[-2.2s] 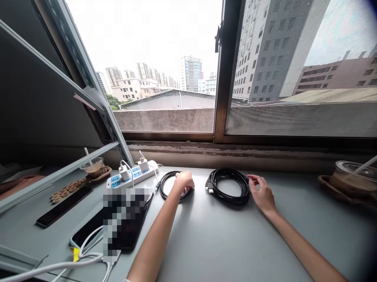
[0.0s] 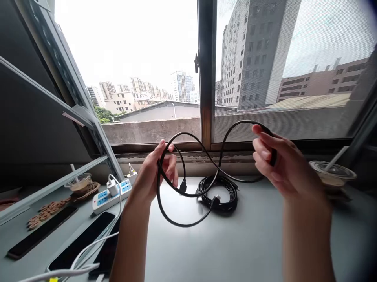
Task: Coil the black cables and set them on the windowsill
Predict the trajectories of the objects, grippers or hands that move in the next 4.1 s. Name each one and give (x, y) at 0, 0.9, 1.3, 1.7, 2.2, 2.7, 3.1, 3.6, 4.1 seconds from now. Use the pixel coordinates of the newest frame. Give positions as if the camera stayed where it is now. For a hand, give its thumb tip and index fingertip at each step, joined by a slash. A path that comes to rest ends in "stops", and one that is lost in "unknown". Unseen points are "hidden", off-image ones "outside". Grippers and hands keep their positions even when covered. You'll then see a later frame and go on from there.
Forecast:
thin coil of black cable: (203, 168) (186, 155) (201, 153) (213, 154) (205, 152) (182, 164) (181, 179) (188, 178) (193, 164)
left hand: (170, 140)/(174, 153) (195, 164)/(200, 140) (162, 151)/(165, 143) (126, 149)/(122, 152) (126, 150)/(119, 154) (130, 136)/(142, 140) (121, 139)/(130, 143) (110, 141)/(125, 146) (131, 143)/(153, 164)
right hand: (259, 135)/(249, 131) (191, 166)/(196, 160) (224, 142)/(222, 147) (268, 126)/(258, 133) (263, 128)/(256, 129) (219, 163)/(206, 157) (226, 185)/(211, 182) (249, 162)/(236, 160) (212, 147)/(210, 154)

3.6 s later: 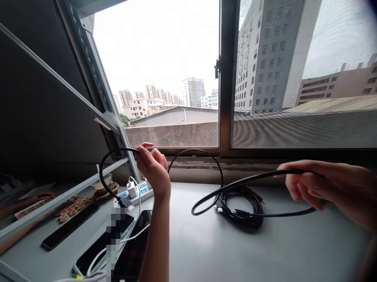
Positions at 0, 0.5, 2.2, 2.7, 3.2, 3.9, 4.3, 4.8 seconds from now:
thin coil of black cable: (221, 186) (229, 172) (281, 196) (278, 201) (245, 187) (237, 174) (245, 168) (235, 146)
left hand: (141, 144)/(154, 149) (168, 147)/(188, 170) unknown
right hand: (295, 173)/(274, 170) (247, 154)/(240, 160) (274, 169)/(265, 164) (271, 170)/(265, 166) (252, 164)/(244, 162) (250, 157)/(242, 156) (264, 159)/(256, 146) (264, 148)/(259, 144)

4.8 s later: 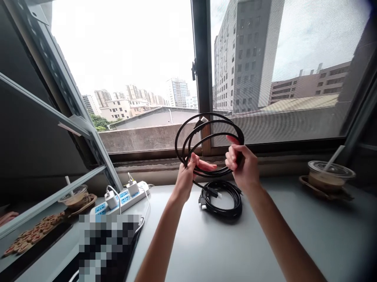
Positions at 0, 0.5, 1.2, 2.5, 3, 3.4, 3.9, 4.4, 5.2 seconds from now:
thin coil of black cable: (210, 146) (203, 158) (210, 167) (217, 181) (216, 179) (212, 181) (213, 181) (212, 186) (210, 190)
left hand: (197, 152)/(201, 166) (189, 154)/(188, 163) (184, 150)/(189, 168) (203, 157)/(213, 172) (199, 156)/(205, 170) (200, 160)/(205, 174) (205, 157)/(196, 182) (202, 157)/(197, 175) (200, 157)/(198, 178)
right hand: (233, 147)/(230, 143) (212, 156)/(230, 125) (221, 150)/(215, 139) (219, 157)/(213, 152) (215, 157)/(212, 150) (215, 159)/(210, 155) (212, 163)/(207, 158) (207, 170)/(202, 159) (205, 173)/(202, 166)

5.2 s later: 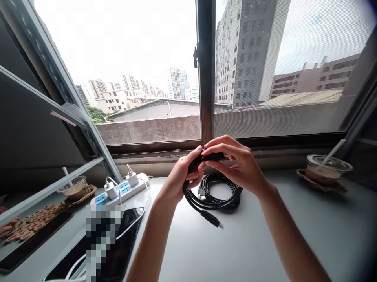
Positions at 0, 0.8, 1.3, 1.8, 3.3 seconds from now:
thin coil of black cable: (212, 180) (211, 182) (218, 179) (221, 162) (223, 186)
left hand: (202, 147)/(200, 169) (203, 148)/(201, 172) (203, 146)/(203, 168) (211, 153)/(205, 165) (205, 183)/(206, 179)
right hand: (207, 164)/(204, 157) (208, 165)/(205, 158) (214, 158)/(211, 148) (228, 138)/(230, 134) (228, 175)/(229, 171)

